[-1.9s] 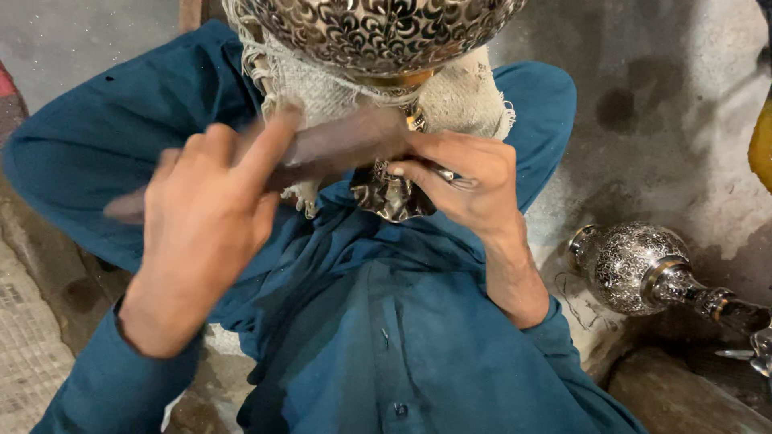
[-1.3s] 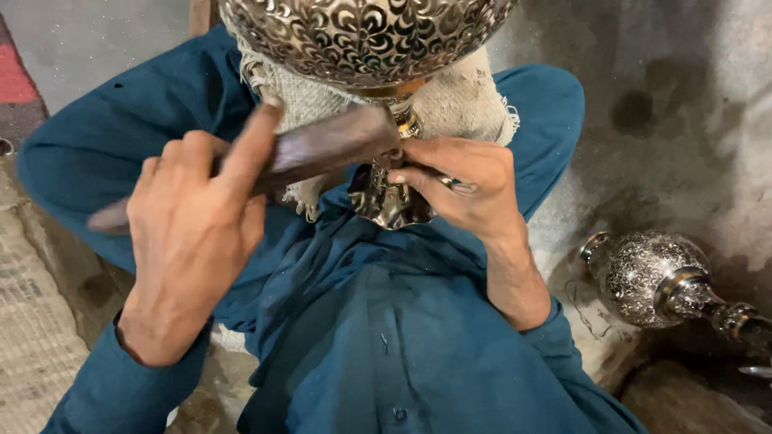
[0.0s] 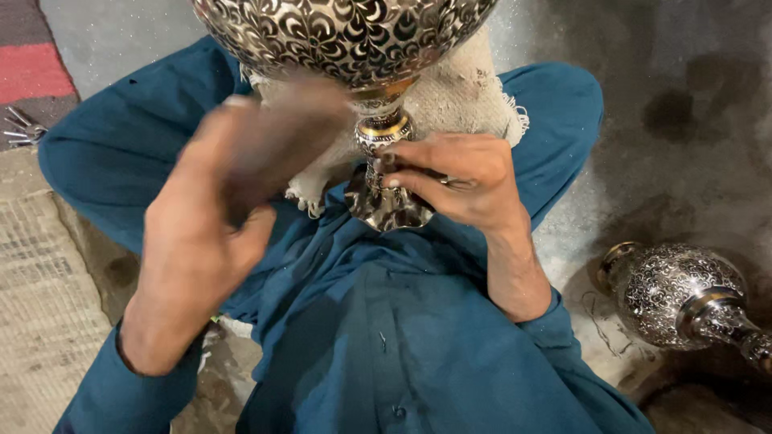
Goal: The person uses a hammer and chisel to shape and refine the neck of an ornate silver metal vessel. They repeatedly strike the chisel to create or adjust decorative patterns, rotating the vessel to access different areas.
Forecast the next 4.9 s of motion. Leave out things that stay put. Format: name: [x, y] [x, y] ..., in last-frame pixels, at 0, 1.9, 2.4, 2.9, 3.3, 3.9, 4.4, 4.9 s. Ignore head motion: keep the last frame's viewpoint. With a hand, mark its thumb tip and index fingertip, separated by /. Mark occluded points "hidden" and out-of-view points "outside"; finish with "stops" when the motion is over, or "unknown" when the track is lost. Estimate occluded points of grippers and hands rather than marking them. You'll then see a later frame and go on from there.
large ornate silver vase: [356, 54] [356, 54] [377, 83] [379, 125] stops
dark wooden mallet stick: [265, 151] [196, 138] [220, 104] [190, 132] [208, 203] [272, 216] [261, 212] [257, 204]
small metal chisel: [388, 163] hidden hidden hidden [368, 201] [361, 197] stops
left hand: [257, 208]/[268, 126] [276, 192]/[217, 124] [253, 118]/[206, 38] [212, 144]/[164, 95] [246, 232]/[218, 209] [262, 250]/[243, 212] [255, 229]/[253, 183] [254, 215]/[251, 174]
right hand: [390, 180]/[393, 149] outside unknown

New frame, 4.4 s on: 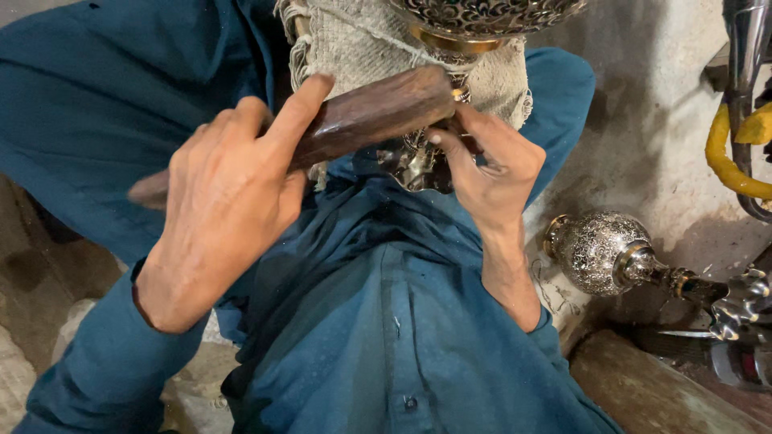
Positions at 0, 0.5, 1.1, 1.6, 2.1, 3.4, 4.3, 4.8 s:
dark wooden mallet stick: [316, 130] [316, 115] [330, 121] [355, 104] [366, 114] [372, 129] [400, 112] [402, 126]
small metal chisel: [444, 124] [444, 117] [447, 117] [450, 117] [454, 120] hidden [476, 131] hidden
left hand: [294, 161]/[322, 73] [293, 140]/[334, 48] [307, 141]/[342, 54] [322, 151]/[345, 54] [329, 145]/[372, 61] [342, 152]/[387, 74] [363, 147]/[407, 71] [367, 156]/[412, 81]
right hand: [435, 133]/[452, 106] [433, 132]/[450, 107] [433, 137]/[449, 114] [443, 130]/[458, 104] [448, 133]/[460, 113] [460, 142]/[473, 123] [470, 143]/[485, 120] [474, 145]/[491, 124]

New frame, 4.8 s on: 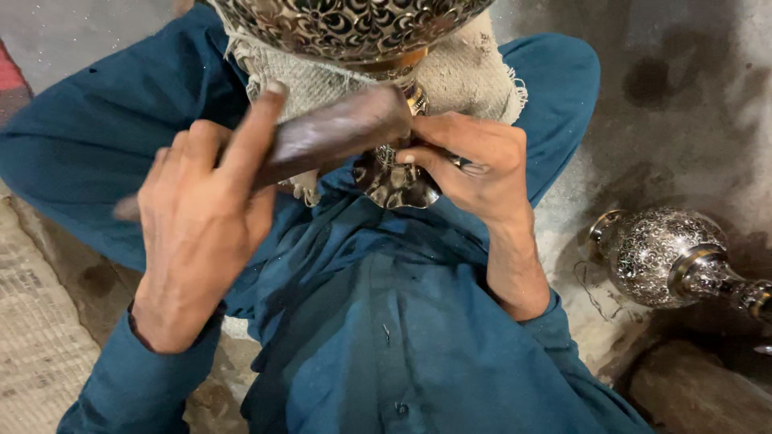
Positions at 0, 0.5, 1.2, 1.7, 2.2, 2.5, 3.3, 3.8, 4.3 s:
dark wooden mallet stick: [289, 147] [295, 147] [320, 135] [330, 129] [342, 126] [329, 143] [334, 164] [329, 275] [289, 216]
small metal chisel: hidden hidden [419, 135] [424, 131] [431, 130] [463, 112] [539, 69] [535, 55] [501, 88]
left hand: [266, 181]/[270, 100] [277, 177]/[288, 89] [293, 170]/[309, 92] [293, 170]/[314, 85] [305, 177]/[322, 80] [298, 173]/[329, 84] [321, 210]/[323, 127] [312, 299]/[313, 252] [350, 368]/[370, 357]
right hand: [400, 154]/[411, 130] [409, 151]/[421, 124] [421, 149]/[427, 123] [425, 146]/[433, 120] [431, 144]/[438, 117] [434, 143]/[441, 117] [529, 78]/[529, 62] [533, 59]/[529, 56] [498, 91]/[493, 87]

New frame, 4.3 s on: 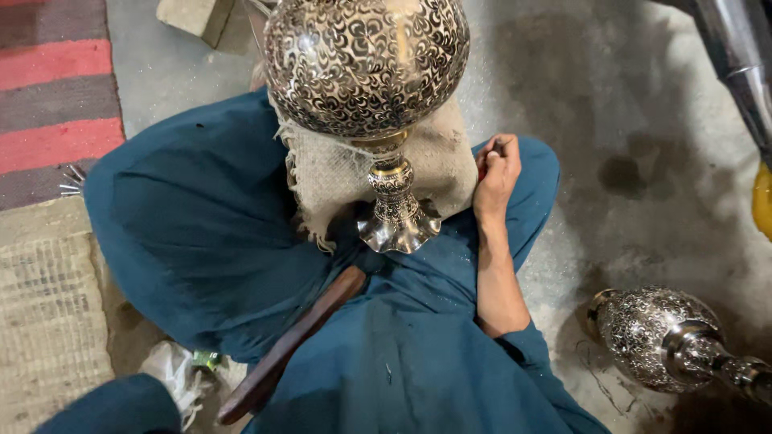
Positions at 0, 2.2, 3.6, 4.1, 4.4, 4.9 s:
large ornate silver vase: [372, 87] [372, 87] outside outside stops
dark wooden mallet stick: [292, 344] [292, 344] [292, 344] [292, 344] [289, 268] [249, 266]
small metal chisel: [497, 148] [430, 71] outside outside outside outside
thin white cord: [356, 149] [356, 149] [333, 36] [343, 57] [334, 63] [334, 63]
left hand: [299, 360]/[317, 336] outside [346, 86]/[364, 26] [267, 193]/[266, 161] [283, 308]/[268, 273] [248, 307]/[248, 261]
right hand: [494, 151]/[490, 148] [433, 35]/[426, 46] outside [424, 41]/[428, 38] outside outside

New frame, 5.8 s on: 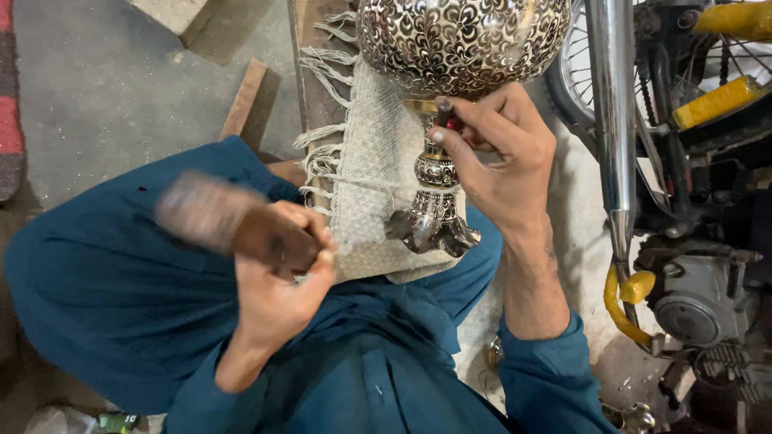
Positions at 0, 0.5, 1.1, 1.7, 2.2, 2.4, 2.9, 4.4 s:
dark wooden mallet stick: [247, 227] [270, 202] [270, 304] [285, 339] [294, 346] [295, 350] [316, 351] [316, 351]
small metal chisel: [442, 116] [438, 114] [522, 157] [521, 184] [510, 188] [518, 190] [476, 166] hidden
left hand: [330, 255]/[301, 226] [335, 238]/[325, 208] [273, 341]/[255, 307] [277, 375]/[262, 330] [286, 392]/[271, 349] [289, 400]/[275, 361] [369, 360]/[373, 318] outside
right hand: [434, 132]/[446, 101] [431, 131]/[445, 95] [522, 153]/[520, 141] [512, 193]/[523, 168] [503, 191]/[508, 170] [513, 195]/[518, 181] [456, 161]/[454, 142] [475, 254]/[441, 251]

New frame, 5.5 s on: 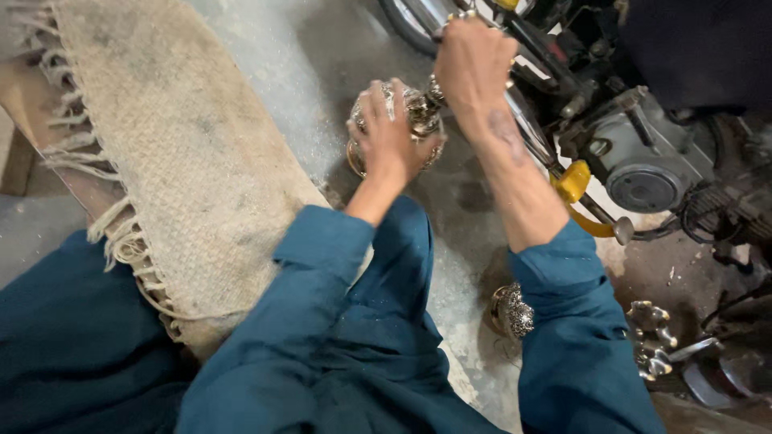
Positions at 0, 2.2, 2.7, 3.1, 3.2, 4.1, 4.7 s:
large ornate silver vase: [420, 111] [393, 134] [396, 134] [398, 139] [400, 139] [397, 133] [401, 132]
left hand: [448, 127]/[391, 63] [425, 106]/[411, 69] unknown
right hand: [451, 25]/[448, 26] [401, 131]/[415, 103] [382, 160]/[418, 119] stops

